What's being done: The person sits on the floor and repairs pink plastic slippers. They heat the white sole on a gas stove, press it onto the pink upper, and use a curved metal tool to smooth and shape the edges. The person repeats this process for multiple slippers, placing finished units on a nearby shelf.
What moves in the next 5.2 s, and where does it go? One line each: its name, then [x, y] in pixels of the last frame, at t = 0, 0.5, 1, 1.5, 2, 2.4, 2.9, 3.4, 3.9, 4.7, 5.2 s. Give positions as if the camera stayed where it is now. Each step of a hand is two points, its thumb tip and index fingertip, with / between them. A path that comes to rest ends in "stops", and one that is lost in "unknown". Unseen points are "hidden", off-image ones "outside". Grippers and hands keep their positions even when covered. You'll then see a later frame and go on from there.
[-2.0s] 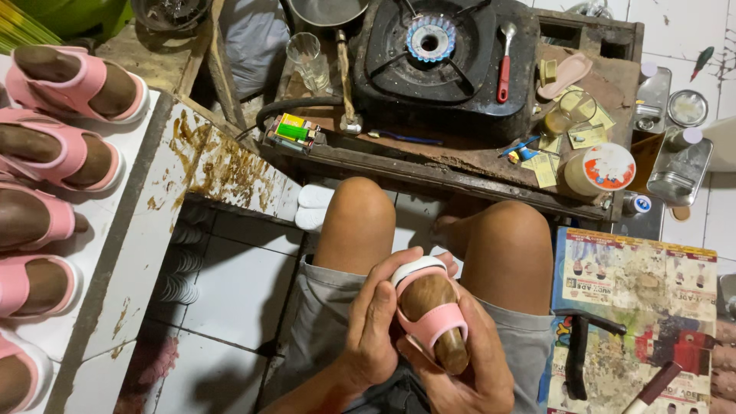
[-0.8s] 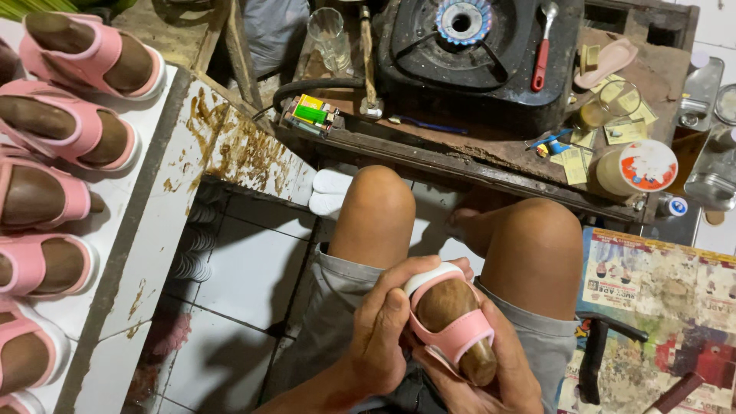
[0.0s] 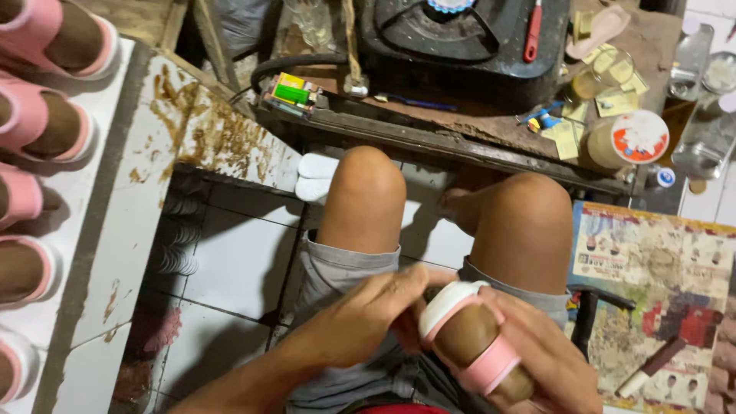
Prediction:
pink sandal with white sole on a wooden last: [471, 338] [518, 375] [442, 401] [434, 400] [432, 408] [440, 334] [488, 191] [487, 188] [456, 295] [457, 348] [460, 318]
left hand: [426, 267]/[459, 291] [444, 413]/[478, 328] [412, 355]/[445, 347] [398, 358]/[428, 357] [426, 413]/[430, 371] [432, 316]/[433, 249] [489, 227]/[508, 152] [517, 213]/[513, 169] [446, 282]/[444, 228] [460, 354]/[468, 294] [474, 344]/[464, 270]
right hand: [469, 370]/[490, 310] [577, 396]/[572, 324] [449, 413]/[464, 352] [435, 410]/[460, 357] [432, 411]/[474, 341] [434, 411]/[433, 338] [520, 220]/[556, 175] [519, 223]/[540, 188] [446, 351]/[455, 292] [490, 339]/[490, 299] [501, 343]/[501, 298]

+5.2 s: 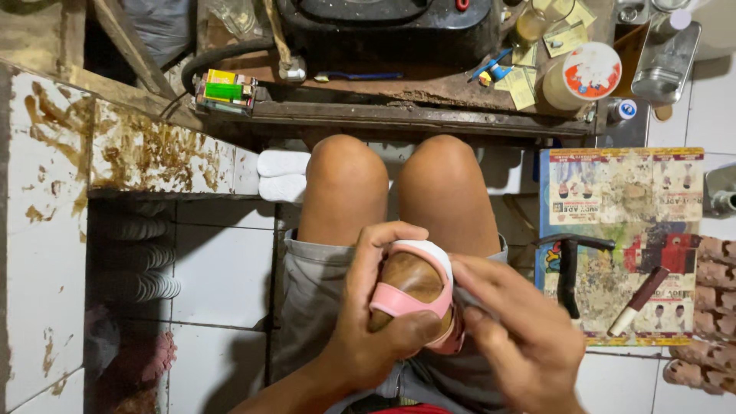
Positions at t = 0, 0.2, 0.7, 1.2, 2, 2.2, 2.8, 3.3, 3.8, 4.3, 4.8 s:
pink sandal with white sole on a wooden last: [415, 294] [439, 313] [436, 313] [408, 245] [413, 252] [419, 252] [435, 253] [424, 293] [439, 261] [413, 240] [413, 241]
black cobbler's hammer with curved head: [568, 262] [568, 262] [566, 253] [517, 235] [530, 304] [539, 321] [561, 333] [545, 271] [535, 205] [527, 208] [536, 276]
left hand: [431, 321]/[414, 242] [474, 350]/[443, 274] [489, 360]/[440, 260] [395, 223]/[416, 196] [396, 226]/[420, 199] [400, 222]/[420, 196] [364, 222]/[395, 203] [436, 328]/[433, 280] [442, 290]/[437, 252] [423, 232]/[431, 221] [414, 213]/[424, 210]
right hand: [463, 312]/[454, 265] [499, 319]/[490, 277] [552, 250]/[559, 227] [470, 221]/[448, 210] [480, 295]/[463, 276] [490, 303]/[471, 282] [543, 316]/[511, 284] [529, 260]/[478, 260] [499, 228]/[467, 227] [482, 218]/[455, 214] [482, 272]/[465, 254]

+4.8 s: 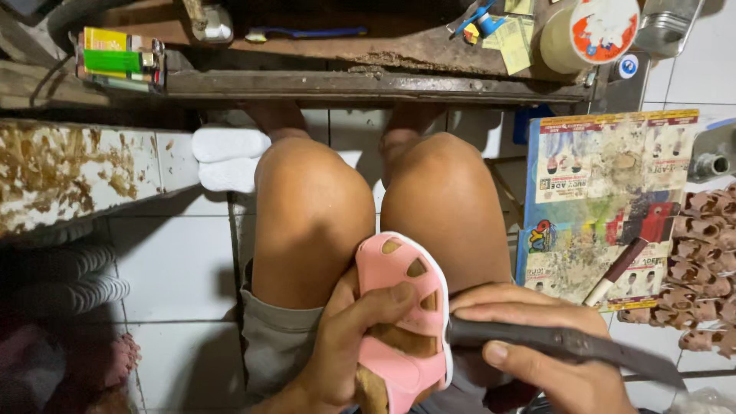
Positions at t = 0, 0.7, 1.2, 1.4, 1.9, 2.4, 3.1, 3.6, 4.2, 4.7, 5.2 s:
pink sandal with white sole on a wooden last: [403, 322] [412, 340] [402, 313] [395, 303] [391, 297] [397, 303] [415, 295] [422, 294] [440, 320] outside [382, 296]
black cobbler's hammer with curved head: [558, 347] [560, 377] [551, 399] [543, 380] [542, 335] [556, 304] [587, 286] [589, 262] [586, 247] [609, 353] outside
left hand: [403, 285]/[413, 266] [410, 293]/[438, 294] [408, 280]/[423, 269] [411, 283]/[411, 265] [394, 272]/[405, 255] [418, 288]/[418, 264] [442, 318]/[429, 275] [447, 330]/[432, 283] [453, 352]/[437, 303] outside/[286, 231] [378, 278]/[341, 221]
right hand: [492, 352]/[466, 317] [523, 369]/[477, 343] [483, 367]/[472, 331] [476, 362]/[456, 324] [489, 329]/[463, 292] [497, 309]/[460, 283] [519, 311]/[480, 281] [523, 303]/[480, 282] [508, 312]/[477, 305] [580, 319]/[515, 290] [523, 406]/[484, 333]

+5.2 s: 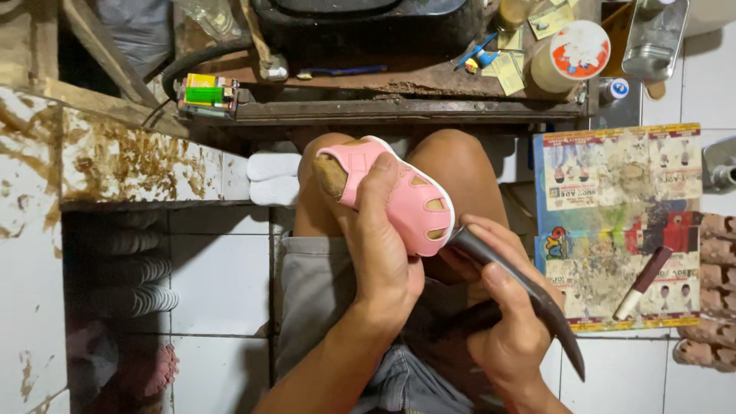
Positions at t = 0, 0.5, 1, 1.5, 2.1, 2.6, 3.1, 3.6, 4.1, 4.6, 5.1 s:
pink sandal with white sole on a wooden last: [385, 195] [378, 167] [382, 179] [392, 163] [393, 217] [385, 194] [380, 180] [382, 186] [383, 184] [389, 176] [445, 218]
black cobbler's hammer with curved head: [520, 297] [520, 281] [524, 283] [531, 252] [550, 275] [520, 266] [520, 226] [521, 199] [519, 225] [534, 167] [573, 215]
left hand: [379, 166]/[357, 146] [402, 159]/[334, 123] [400, 179]/[344, 132] [418, 190]/[364, 128] [370, 203]/[379, 159] [377, 187]/[387, 147] [375, 165]/[396, 138] [390, 170]/[404, 145] [386, 176]/[398, 143] [408, 199]/[411, 151] [482, 295]/[455, 169]
right hand: [495, 273]/[469, 235] [468, 244]/[463, 219] [487, 255]/[463, 230] [485, 224]/[461, 211] [502, 261]/[470, 248] [456, 251]/[448, 230] [456, 220]/[438, 206] [447, 208]/[429, 194] [456, 211]/[440, 195] [450, 167]/[435, 173] [560, 205]/[572, 187]

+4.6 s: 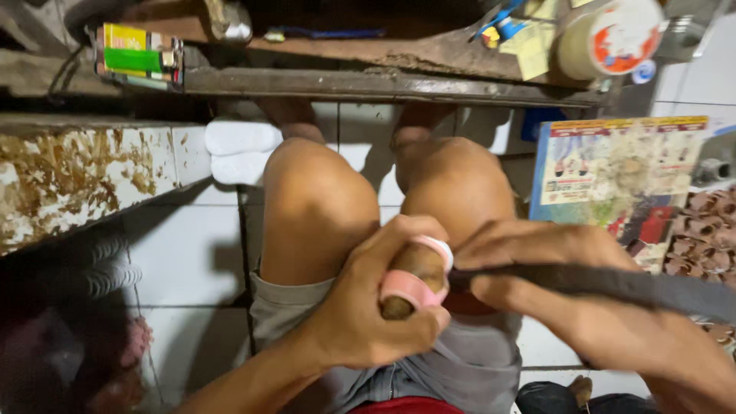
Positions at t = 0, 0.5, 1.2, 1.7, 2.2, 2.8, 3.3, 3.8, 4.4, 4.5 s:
pink sandal with white sole on a wooden last: [414, 279] [492, 379] outside outside outside outside [636, 347] [630, 341] [440, 394] [440, 401]
black cobbler's hammer with curved head: [587, 284] [570, 232] [566, 264] stops
left hand: [438, 318]/[441, 246] outside/[504, 303] outside/[563, 342] outside/[548, 411] outside outside/[595, 385] outside/[667, 326] [603, 394]/[649, 316] outside/[416, 318] outside/[406, 323]
right hand: [494, 288]/[468, 273] [563, 228]/[579, 210] outside outside/[524, 344] outside/[525, 361] outside [649, 356]/[649, 273] [613, 359]/[647, 286] outside/[471, 335] outside/[465, 332]

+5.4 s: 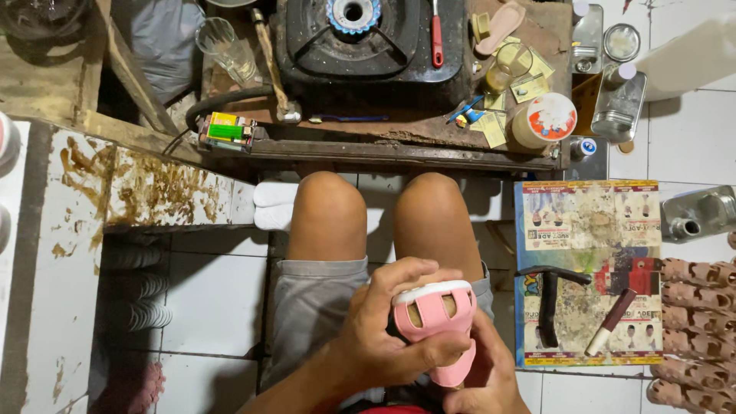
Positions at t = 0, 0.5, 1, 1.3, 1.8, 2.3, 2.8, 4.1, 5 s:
pink sandal with white sole on a wooden last: [437, 325] [426, 339] [422, 335] [421, 332] [496, 263] [575, 223] [577, 225] [522, 271] [365, 371]
left hand: [464, 346]/[427, 261] [449, 349]/[416, 292] [439, 337]/[389, 294] [433, 330]/[393, 291] [444, 294]/[401, 207] [415, 262]/[417, 239] [429, 267]/[430, 247] [541, 299]/[533, 252] [322, 392]/[377, 292]
right hand: [455, 409]/[451, 298] outside/[446, 307] [452, 412]/[441, 305] [450, 409]/[438, 303] [542, 300]/[510, 269] [591, 236]/[584, 240] [571, 232]/[594, 230] [545, 268]/[534, 228] [393, 372]/[362, 299]

